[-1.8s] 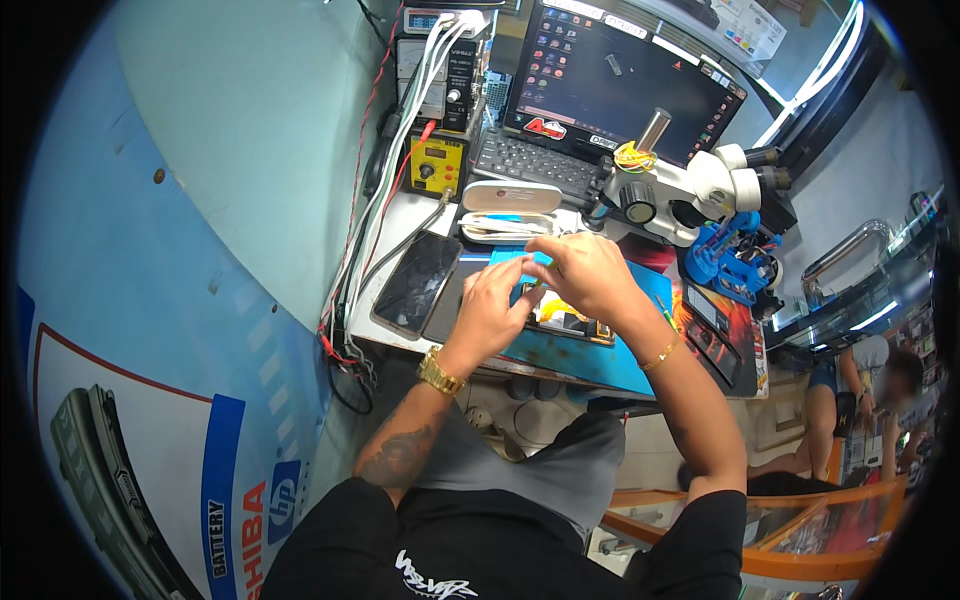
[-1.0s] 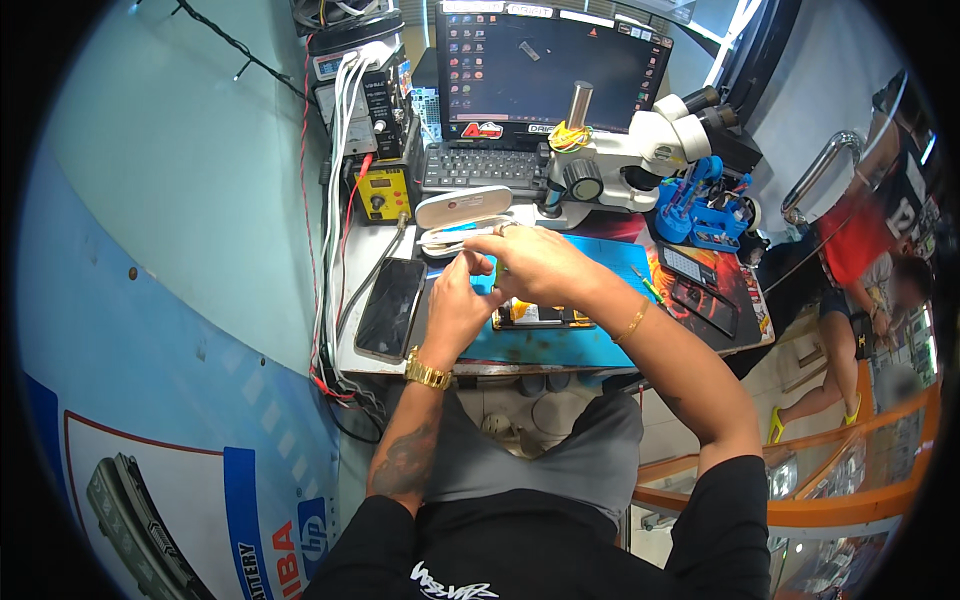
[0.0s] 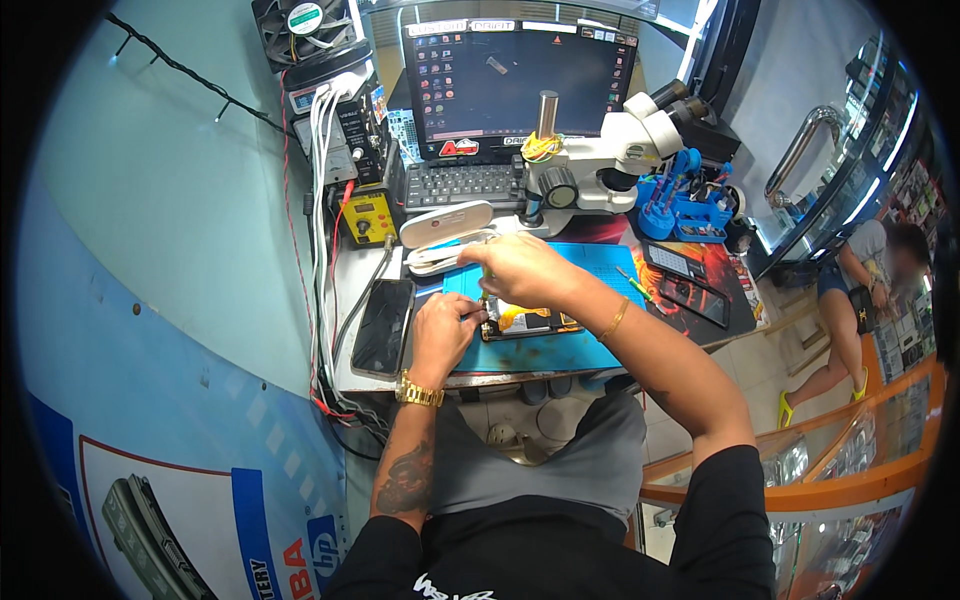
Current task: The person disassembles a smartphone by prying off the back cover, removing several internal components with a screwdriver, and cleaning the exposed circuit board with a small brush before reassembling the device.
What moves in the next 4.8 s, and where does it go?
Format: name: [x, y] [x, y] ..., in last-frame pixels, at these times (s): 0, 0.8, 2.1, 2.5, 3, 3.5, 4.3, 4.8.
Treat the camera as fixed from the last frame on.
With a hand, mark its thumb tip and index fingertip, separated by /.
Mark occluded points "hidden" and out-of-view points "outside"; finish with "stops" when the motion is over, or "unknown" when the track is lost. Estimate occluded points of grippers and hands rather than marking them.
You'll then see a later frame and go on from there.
yellow-green screwdriver: [486, 291] [506, 276] hidden hidden hidden [482, 302] [490, 294] [514, 274]
right hand: [486, 280]/[476, 267] [500, 285]/[491, 267] [476, 291]/[473, 275] [468, 300]/[449, 274] [477, 296]/[474, 282] [477, 298]/[457, 276] [487, 294]/[474, 271] [510, 279]/[504, 260]

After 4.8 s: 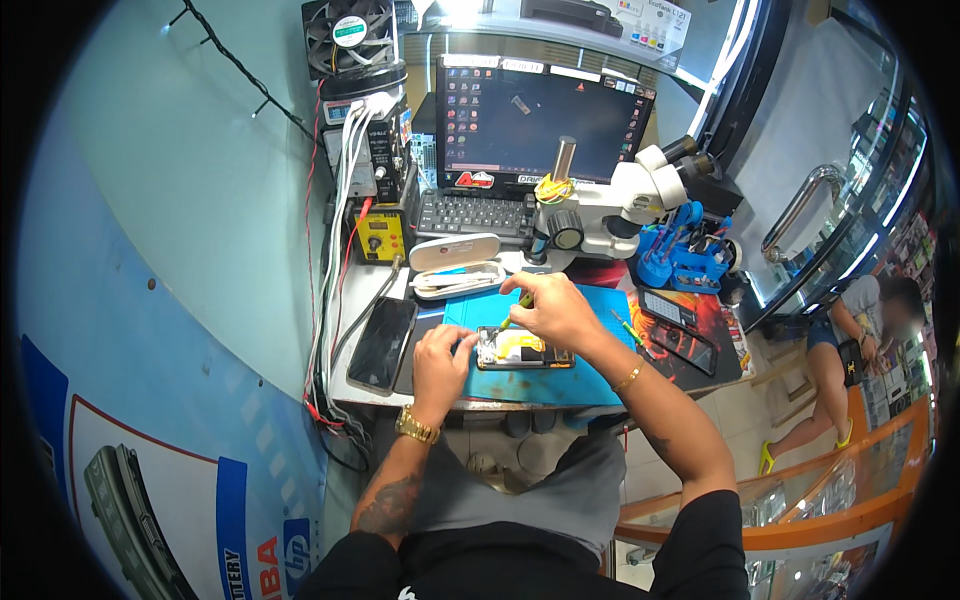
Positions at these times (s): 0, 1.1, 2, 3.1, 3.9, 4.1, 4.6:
yellow-green screwdriver: [518, 307] hidden [492, 341] stops
left hand: [480, 341]/[476, 340] [484, 352]/[491, 340] [486, 371]/[480, 360] [425, 379]/[379, 335] [419, 379]/[392, 341] [421, 379]/[393, 342] [422, 383]/[372, 332]
right hand: [514, 312]/[510, 293] [487, 332]/[489, 322] [488, 339]/[470, 313] stops

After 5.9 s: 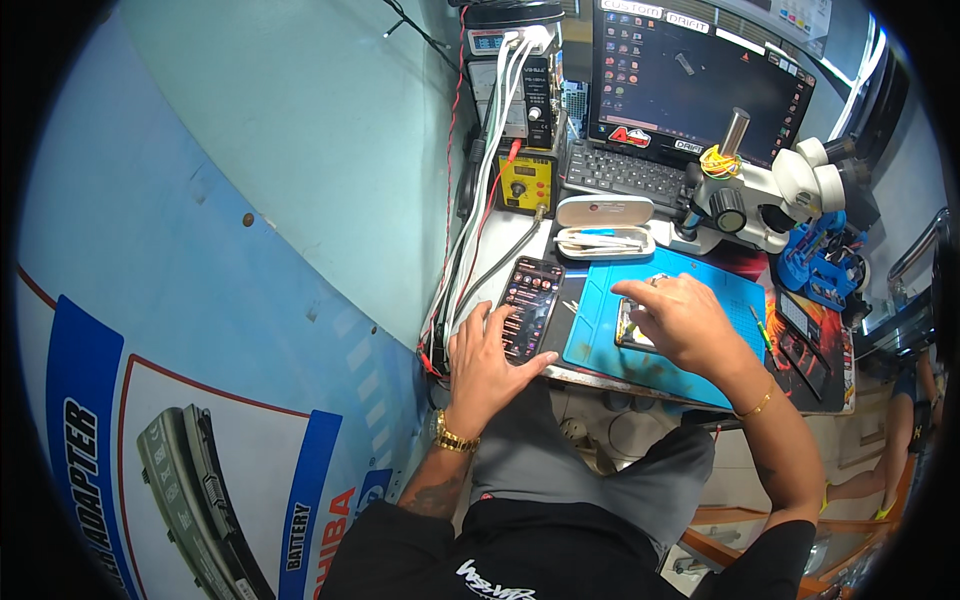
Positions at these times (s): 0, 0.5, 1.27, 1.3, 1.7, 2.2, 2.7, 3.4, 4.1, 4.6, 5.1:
left hand: [551, 358]/[506, 306] [548, 370]/[481, 294] [543, 369]/[501, 313] [544, 369]/[503, 314] [546, 366]/[487, 304] [513, 329]/[499, 312] [524, 320]/[512, 306] [547, 329]/[516, 297] [542, 325]/[499, 286] [555, 354]/[501, 281] [553, 351]/[495, 277]
right hand: [642, 318]/[624, 294] [637, 318]/[627, 292] [649, 318]/[635, 294] [649, 318]/[635, 294] [649, 316]/[638, 290] [648, 323]/[641, 295] [647, 317]/[648, 291] [650, 317]/[652, 290] [646, 307]/[654, 283] [649, 312]/[668, 291] [647, 313]/[670, 301]

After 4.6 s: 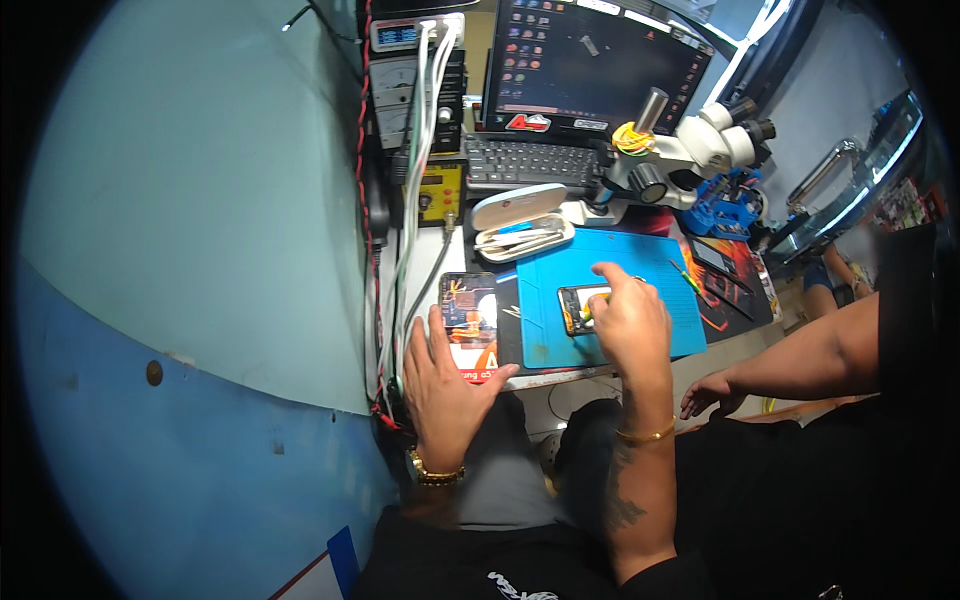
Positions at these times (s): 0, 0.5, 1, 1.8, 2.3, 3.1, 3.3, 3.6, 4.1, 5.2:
yellow-green screwdriver: [591, 310] [598, 307] [610, 311] [588, 346] [600, 339] hidden hidden hidden [571, 303] [576, 292]
left hand: [509, 365]/[430, 308] [506, 362]/[423, 307] [546, 367]/[534, 333] [559, 347]/[535, 293] [560, 342]/[544, 298] [566, 348]/[551, 317] [583, 330]/[559, 289] [580, 297]/[575, 293] [570, 312]/[557, 301] [563, 318]/[558, 311]
right hand: [594, 296]/[603, 271] [594, 298]/[609, 280] [608, 309]/[605, 281] [595, 353]/[593, 340] [611, 347]/[606, 338] [595, 320]/[599, 302] [585, 322]/[578, 294] [573, 297]/[553, 267] [570, 288]/[554, 260] [572, 285]/[555, 256]

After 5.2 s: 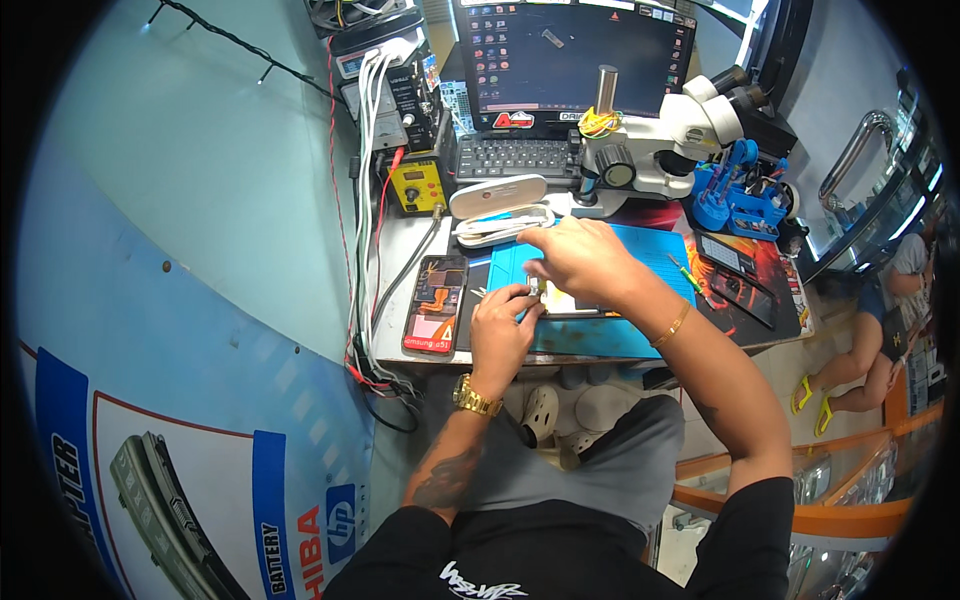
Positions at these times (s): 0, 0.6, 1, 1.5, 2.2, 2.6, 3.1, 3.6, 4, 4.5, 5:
yellow-green screwdriver: [540, 279] [559, 260] [562, 263] [559, 263] [551, 266] [561, 264] [558, 266] [555, 266] hidden hidden hidden
left hand: [539, 307]/[536, 301] [538, 304]/[531, 300] [527, 286]/[528, 277] [517, 295]/[528, 277] [516, 309]/[534, 287] [516, 307]/[534, 289] [517, 307]/[534, 291] [515, 309]/[532, 289] [526, 301]/[530, 284] [536, 271]/[518, 253] [528, 292]/[520, 289]
right hand: [535, 271]/[521, 243] [563, 266]/[543, 235] [561, 263]/[551, 230] [553, 257]/[551, 238] [542, 256]/[546, 243] [550, 257]/[546, 236] [551, 263]/[543, 240] [550, 264]/[543, 243] [534, 257]/[520, 246] [518, 278]/[512, 248] [526, 272]/[514, 241]

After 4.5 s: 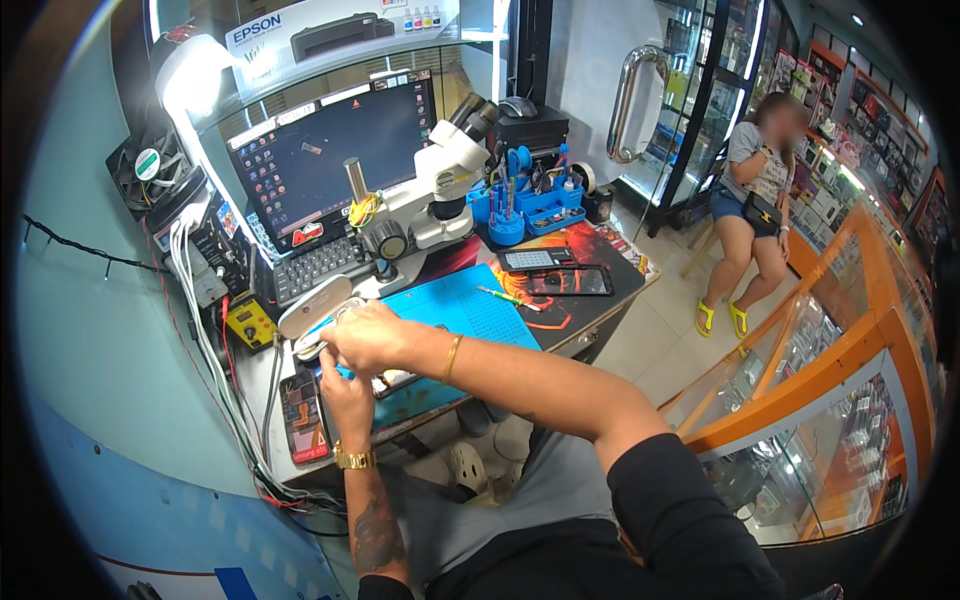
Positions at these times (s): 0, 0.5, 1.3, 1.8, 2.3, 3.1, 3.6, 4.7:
smartphone with back cover removed: [399, 376] [399, 376] [399, 376] [399, 376] [399, 376] [414, 356] [415, 366] [410, 368]
yellow-green screwdriver: hidden hidden [364, 353] [378, 330] [403, 359] [539, 294] [547, 278] [522, 286]
left hand: [368, 355]/[350, 346] [375, 374]/[368, 374] [380, 373]/[372, 373] [379, 372]/[374, 371] [360, 383]/[352, 359] [406, 390]/[376, 351] [388, 390]/[373, 378] [379, 389]/[337, 358]
right hand: [356, 367]/[342, 344] [362, 359]/[342, 337] [361, 346]/[342, 333] [378, 329]/[363, 313] [411, 357]/[404, 352] [540, 298]/[542, 288] [547, 282]/[549, 275] [518, 289]/[513, 275]

